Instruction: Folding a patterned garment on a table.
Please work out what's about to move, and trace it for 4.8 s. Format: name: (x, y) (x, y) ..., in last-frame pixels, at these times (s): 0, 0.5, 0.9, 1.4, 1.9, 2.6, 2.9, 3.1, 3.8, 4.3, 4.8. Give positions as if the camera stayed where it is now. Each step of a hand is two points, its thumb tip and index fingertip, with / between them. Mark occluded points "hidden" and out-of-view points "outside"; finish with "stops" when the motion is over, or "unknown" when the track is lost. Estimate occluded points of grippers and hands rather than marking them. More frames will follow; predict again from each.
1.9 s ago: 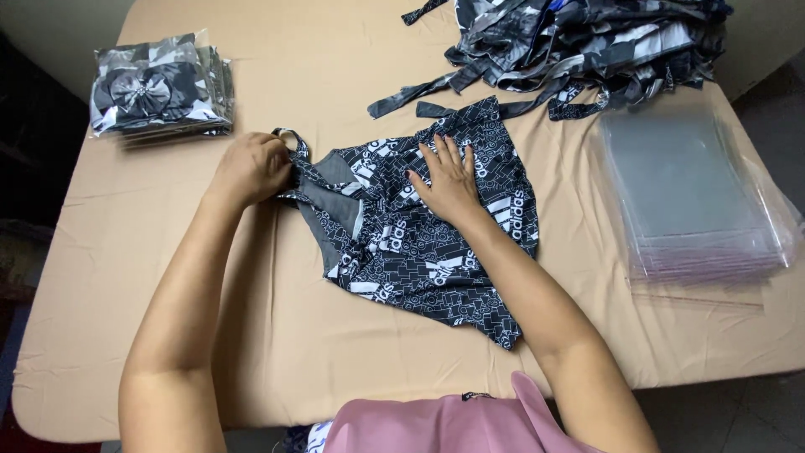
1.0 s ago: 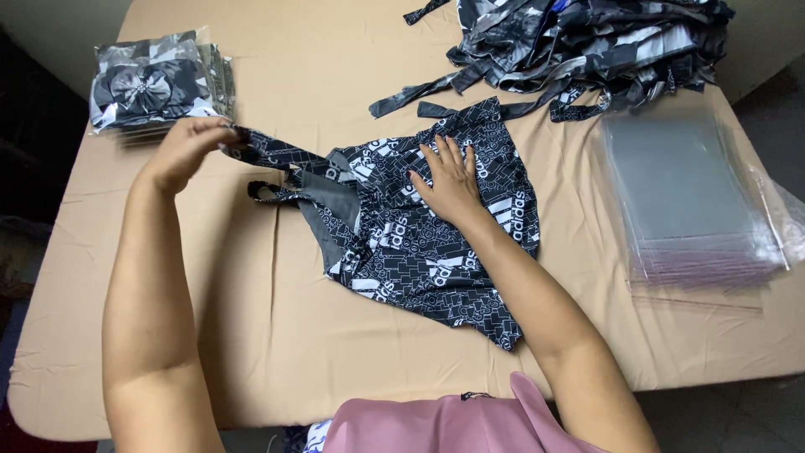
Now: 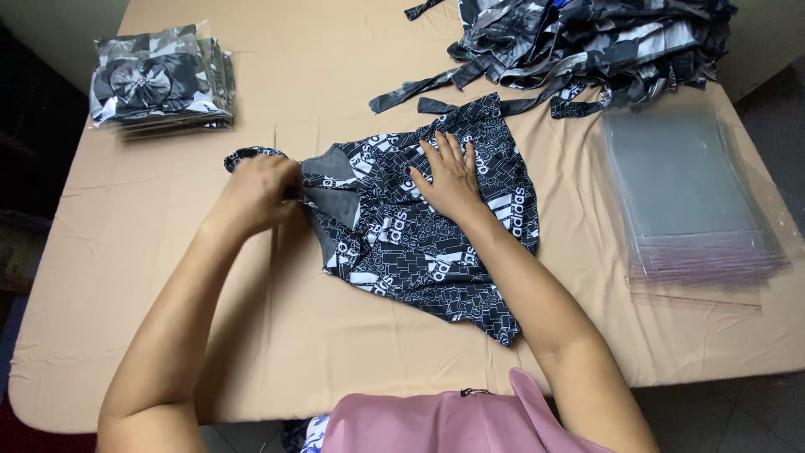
left hand: (293, 204)/(299, 181) (180, 158)/(193, 149) (214, 203)/(218, 206) (204, 203)/(204, 216) (291, 211)/(278, 208) (294, 203)/(274, 204) (349, 192)/(326, 199) (354, 191)/(331, 193) (347, 207)/(319, 217) (346, 207)/(332, 214) (339, 209)/(328, 195)
right hand: (412, 172)/(422, 147) (412, 169)/(422, 140) (410, 169)/(421, 140) (409, 170)/(421, 140) (414, 161)/(417, 146) (355, 279)/(340, 247) (424, 194)/(422, 165) (447, 177)/(448, 155) (424, 201)/(423, 181) (429, 198)/(428, 180) (458, 183)/(466, 176)

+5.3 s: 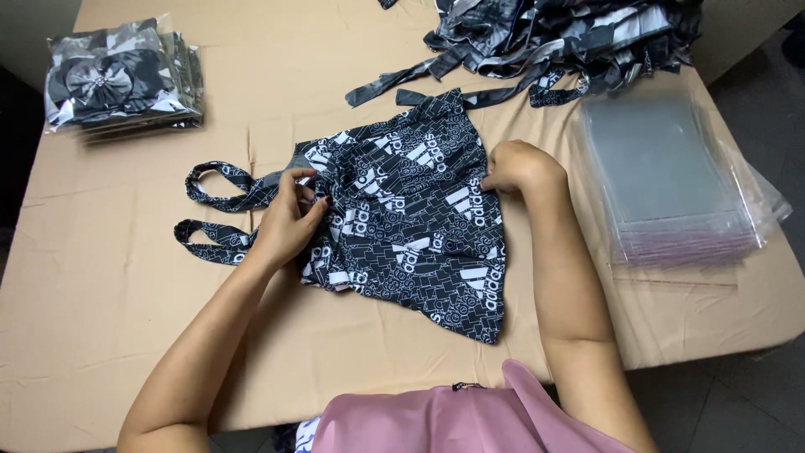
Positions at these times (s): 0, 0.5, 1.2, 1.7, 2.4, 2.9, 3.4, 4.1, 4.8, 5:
left hand: (324, 204)/(311, 176) (314, 211)/(305, 181) (360, 189)/(361, 163) (372, 191)/(362, 160) (376, 192)/(364, 161) (377, 191)/(364, 154) (376, 191)/(364, 158) stops
right hand: (478, 188)/(494, 184) (473, 185)/(475, 178) (419, 164)/(414, 125) (416, 157)/(435, 132) (423, 121)/(427, 107) (432, 75)/(448, 51) (427, 156)/(436, 127) (452, 177)/(472, 168) (472, 165)/(483, 129) (398, 188)/(407, 153)

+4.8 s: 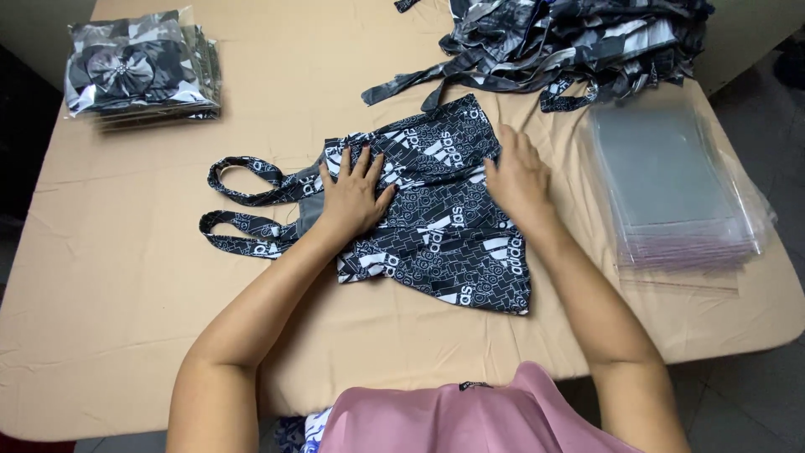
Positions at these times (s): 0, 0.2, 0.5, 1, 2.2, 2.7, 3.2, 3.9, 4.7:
left hand: (394, 187)/(381, 158) (392, 188)/(379, 157) (392, 187)/(376, 158) (310, 186)/(288, 164) (352, 183)/(348, 152) (364, 184)/(340, 139) (372, 193)/(310, 131) (366, 189)/(350, 157) (315, 155)/(317, 134)
right hand: (486, 163)/(498, 128) (414, 183)/(423, 149) (429, 186)/(438, 156) (439, 180)/(452, 152) (445, 173)/(449, 151) (427, 177)/(433, 160) (422, 166)/(422, 158) (437, 164)/(431, 158) (430, 165)/(434, 153)

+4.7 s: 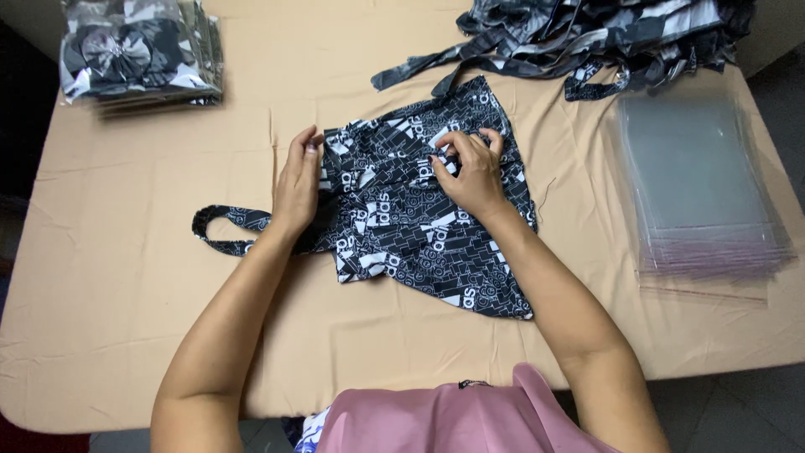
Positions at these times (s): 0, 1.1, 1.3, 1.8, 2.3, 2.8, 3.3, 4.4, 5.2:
left hand: (312, 151)/(315, 127) (264, 212)/(259, 218) (342, 167)/(356, 146) (381, 156)/(387, 121) (376, 249)/(326, 166) (367, 267)/(345, 209) (359, 262)/(341, 260) (334, 245)/(336, 223) (340, 251)/(339, 235)
right hand: (433, 161)/(438, 149) (436, 153)/(439, 143) (425, 156)/(434, 146) (410, 185)/(411, 156) (443, 151)/(434, 142) (439, 168)/(435, 146) (444, 195)/(437, 177) (327, 167)/(331, 169) (336, 146)/(335, 138)

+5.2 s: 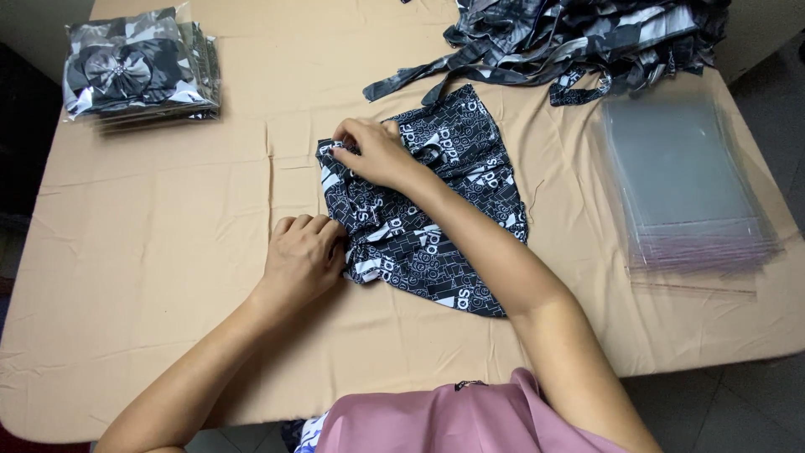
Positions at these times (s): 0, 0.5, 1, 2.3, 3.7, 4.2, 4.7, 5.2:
black and white Adidas-print garment: (421, 204) (421, 205) (423, 207) (425, 205) (426, 208) (423, 213) (428, 216) (430, 227)
left hand: (340, 254)/(339, 238) (339, 248)/(344, 231) (346, 197)/(354, 168) (408, 227)/(403, 190) (339, 148)/(342, 127) (342, 152)/(336, 143) (335, 156)/(341, 145) (332, 184)/(338, 175)
right hand: (336, 151)/(334, 143) (436, 147)/(427, 142) (443, 162)/(449, 145) (429, 242)/(432, 200) (435, 188)/(435, 191) (405, 140)/(382, 124) (471, 119)/(467, 116) (510, 172)/(508, 172)

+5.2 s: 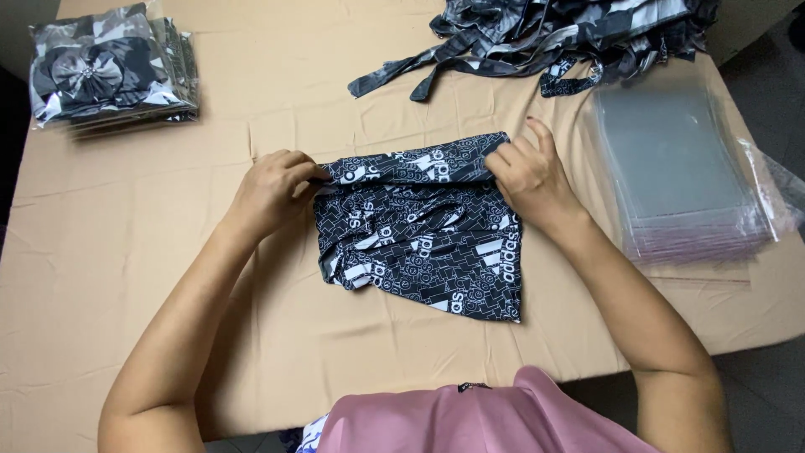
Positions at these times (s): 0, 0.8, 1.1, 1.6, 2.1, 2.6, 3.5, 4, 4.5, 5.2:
black and white Adidas-print garment: (419, 226) (420, 226) (419, 227) (417, 228) (419, 231) (421, 229) (419, 219) (421, 206) stops
left hand: (317, 186)/(323, 177) (375, 208)/(369, 170) (376, 214)/(375, 177) (375, 213)/(371, 173) (376, 214)/(362, 168) (372, 203)/(368, 169) (350, 289)/(350, 269) (349, 251)/(358, 240) (350, 213)/(360, 193) (350, 211)/(359, 196)
right hand: (498, 167)/(496, 167) (499, 199)/(491, 194) (381, 173)/(389, 144) (428, 180)/(439, 145) (441, 179)/(455, 143) (440, 179)/(454, 146) (478, 324)/(477, 293) (519, 240)/(502, 225) (500, 158)/(497, 156) (499, 203)/(507, 197)

